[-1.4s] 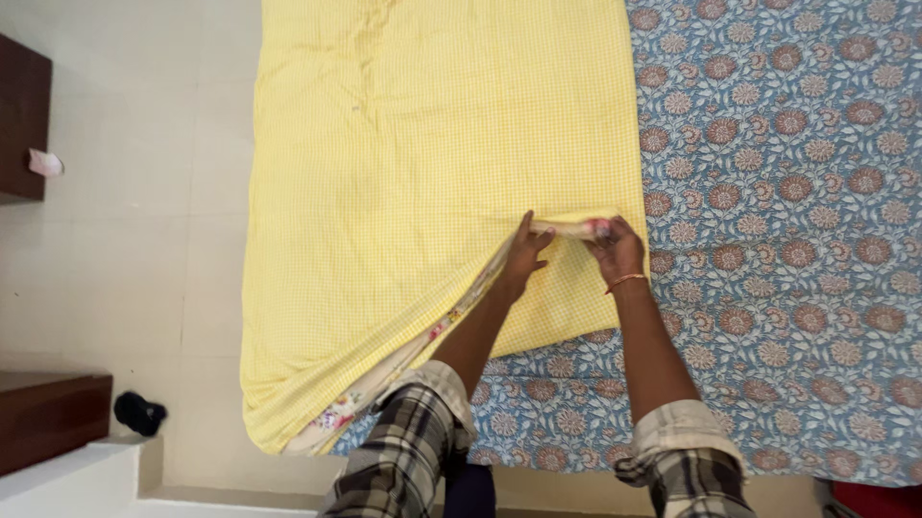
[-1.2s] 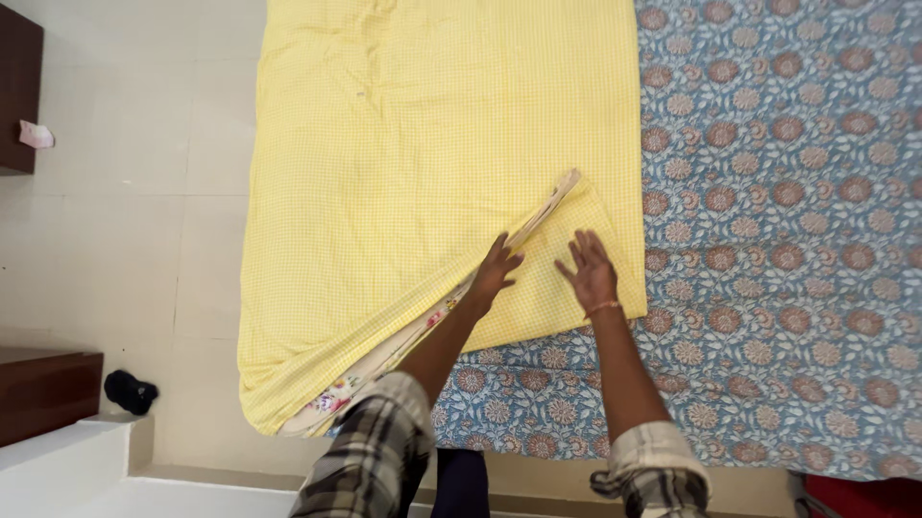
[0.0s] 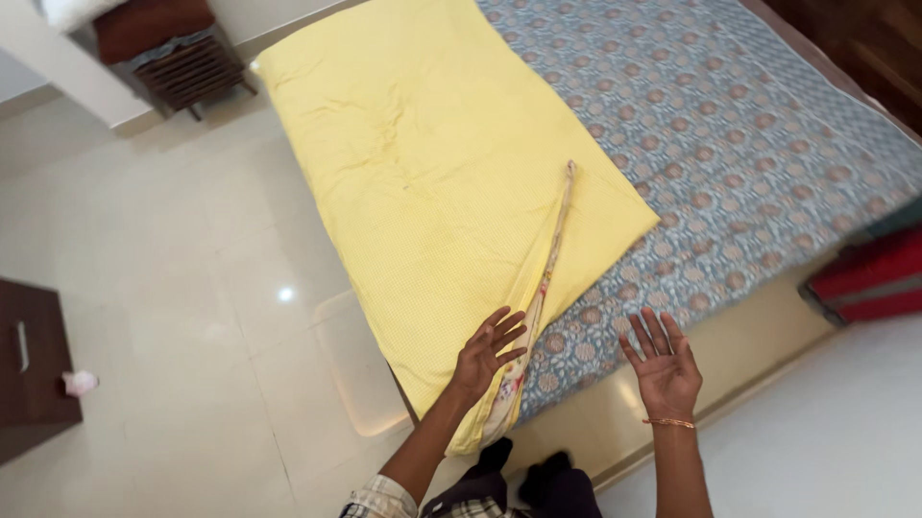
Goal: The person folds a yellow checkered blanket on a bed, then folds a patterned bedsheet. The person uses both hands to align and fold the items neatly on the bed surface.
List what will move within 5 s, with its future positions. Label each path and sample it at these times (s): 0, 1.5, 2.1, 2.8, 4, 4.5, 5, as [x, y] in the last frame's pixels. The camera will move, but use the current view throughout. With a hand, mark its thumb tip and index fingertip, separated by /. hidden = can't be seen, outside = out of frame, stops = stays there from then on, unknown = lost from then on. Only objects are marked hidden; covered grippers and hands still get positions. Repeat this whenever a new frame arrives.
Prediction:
yellow checkered blanket: [439, 187] [439, 187] [444, 188] [430, 169] [451, 160] [471, 152] [470, 158]
left hand: [490, 326]/[508, 309] [411, 424]/[424, 430] [440, 397]/[450, 381] [410, 333]/[437, 305] [456, 209]/[471, 199] [563, 204]/[577, 208] [587, 207]/[595, 216]
right hand: [688, 336]/[664, 313] [438, 459]/[482, 484] [416, 426]/[440, 426] [362, 344]/[377, 344] [433, 217]/[447, 219] [528, 216]/[556, 214] [526, 204]/[557, 210]

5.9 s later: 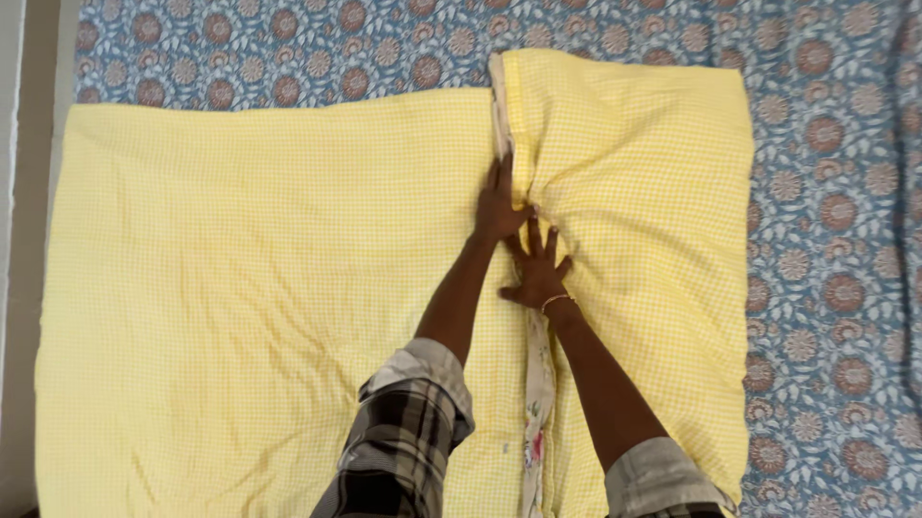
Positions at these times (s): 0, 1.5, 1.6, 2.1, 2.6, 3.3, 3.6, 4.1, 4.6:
yellow checkered blanket: [396, 295] [407, 366] [408, 373] [413, 377] [433, 364] [361, 391] stops
left hand: [536, 208]/[506, 151] outside outside outside outside outside outside outside outside
right hand: [498, 296]/[505, 233] outside outside outside outside outside outside outside outside

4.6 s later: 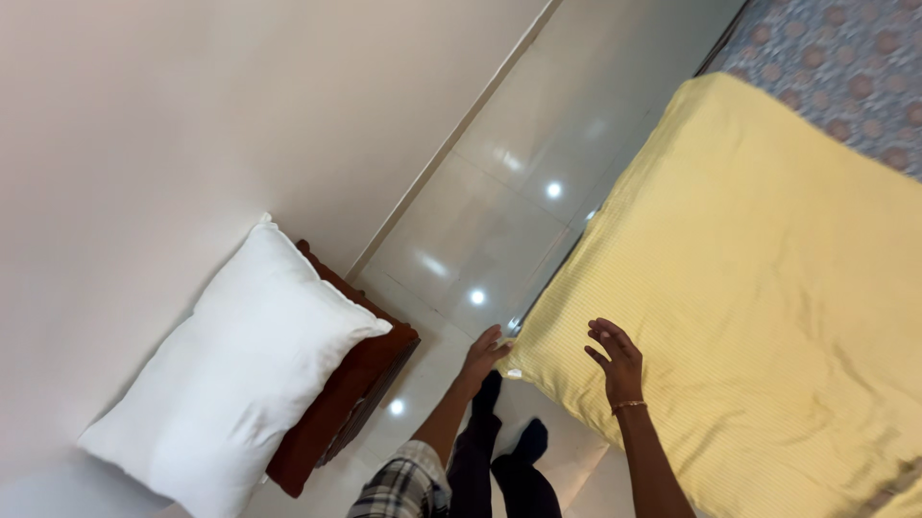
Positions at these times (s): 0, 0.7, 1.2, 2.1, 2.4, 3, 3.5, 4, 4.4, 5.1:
yellow checkered blanket: [749, 302] [710, 309] [715, 332] [742, 383] [760, 424] [818, 502] [862, 493] [896, 426] stops
left hand: [511, 345]/[499, 326] [524, 356]/[522, 343] [521, 413]/[520, 400] [564, 417]/[561, 404] [625, 461]/[634, 451] outside outside [654, 413]/[676, 397] [599, 238]/[627, 231] [746, 68]/[772, 80]
right hand: [606, 334]/[599, 322] [535, 336]/[555, 322] [527, 385]/[549, 353] [548, 381]/[553, 362] [627, 424]/[622, 407] outside outside outside [842, 437]/[874, 419] outside

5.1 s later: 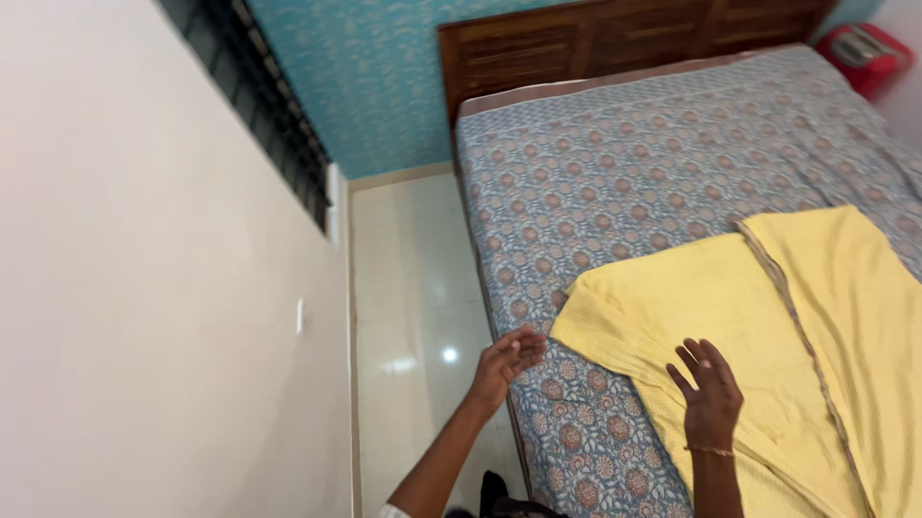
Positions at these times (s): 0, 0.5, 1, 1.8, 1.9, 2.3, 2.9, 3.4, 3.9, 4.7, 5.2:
yellow checkered blanket: [771, 360] [771, 360] [771, 360] [812, 354] [816, 346] [812, 326] [824, 318] [838, 321] [881, 347] stops
left hand: [515, 341]/[531, 330] [542, 273]/[557, 276] [539, 276]/[549, 286] [600, 311]/[604, 317] [612, 307]/[614, 312] [636, 274]/[644, 277] [730, 231]/[738, 227] [771, 216]/[766, 210] [711, 229]/[722, 242] [798, 375]/[831, 403] outside
right hand: [705, 362]/[702, 343] [642, 344]/[648, 335] [577, 345]/[587, 346] [607, 327]/[609, 343] [618, 318]/[614, 326] [653, 281]/[650, 287] [750, 236]/[746, 250] [760, 236]/[789, 236] [761, 275]/[772, 284] outside outside

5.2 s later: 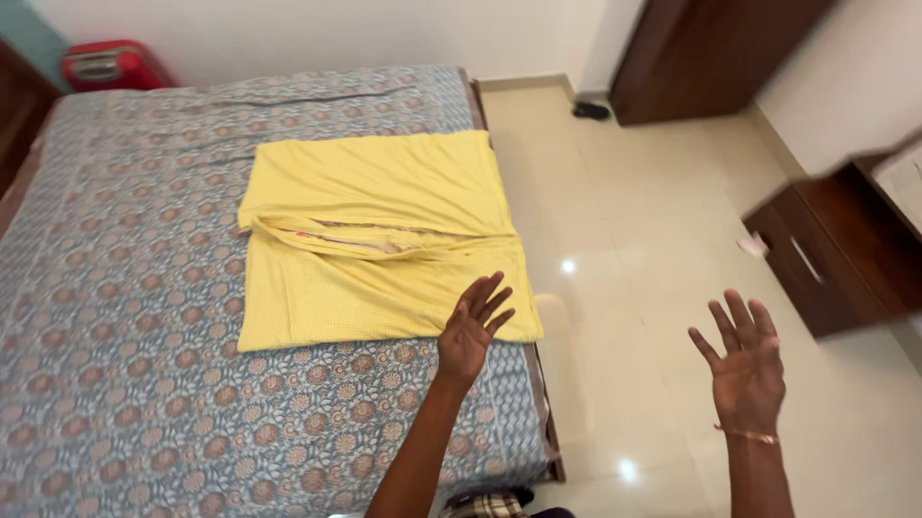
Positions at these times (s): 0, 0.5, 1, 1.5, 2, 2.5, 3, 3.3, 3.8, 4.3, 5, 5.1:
yellow checkered blanket: [382, 237] [382, 237] [382, 237] [382, 237] [382, 237] [379, 230] [374, 241] [379, 246] [382, 260] [369, 251] [357, 225] [353, 218]
left hand: [462, 304]/[486, 279] [475, 280]/[484, 255] [499, 286]/[497, 266] [486, 275]/[478, 261] [479, 288]/[473, 287] [483, 282]/[478, 286] [485, 310]/[475, 317] [487, 372]/[473, 394] [509, 359]/[503, 358] [402, 351]/[380, 363] [337, 228]/[295, 232] [346, 190]/[308, 184]
right hand: [778, 339]/[753, 303] [747, 226]/[719, 209] [629, 197]/[612, 187] [539, 204]/[524, 202] [470, 255]/[460, 252] [466, 278]/[469, 271] [487, 265]/[479, 253] [484, 292]/[474, 289] [489, 367]/[475, 367] [472, 325]/[454, 336] [431, 208]/[413, 208] [437, 188]/[419, 187]

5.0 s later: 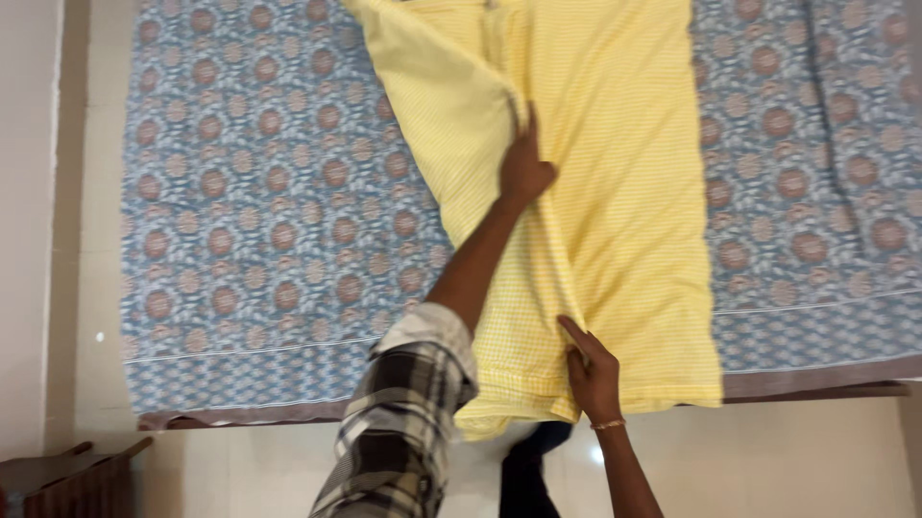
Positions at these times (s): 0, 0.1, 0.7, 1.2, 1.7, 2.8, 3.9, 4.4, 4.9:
yellow checkered blanket: [562, 201] [577, 191] [615, 209] [623, 230] [620, 229] [603, 153] [569, 122] [589, 174] [566, 326]
left hand: [548, 168]/[524, 99] [631, 172]/[632, 98] [704, 310]/[713, 271] [638, 449]/[623, 409] [560, 396]/[521, 364] [487, 210]/[497, 206] [503, 164]/[455, 142] [529, 215]/[511, 155] [462, 435]/[438, 344]
right hand: [571, 349]/[563, 315] [628, 354]/[627, 320] [726, 392]/[731, 364] [748, 397]/[758, 374] [702, 386]/[710, 376] [807, 220]/[788, 207] [629, 177]/[671, 120] [671, 215]/[673, 151] [702, 349]/[684, 274]

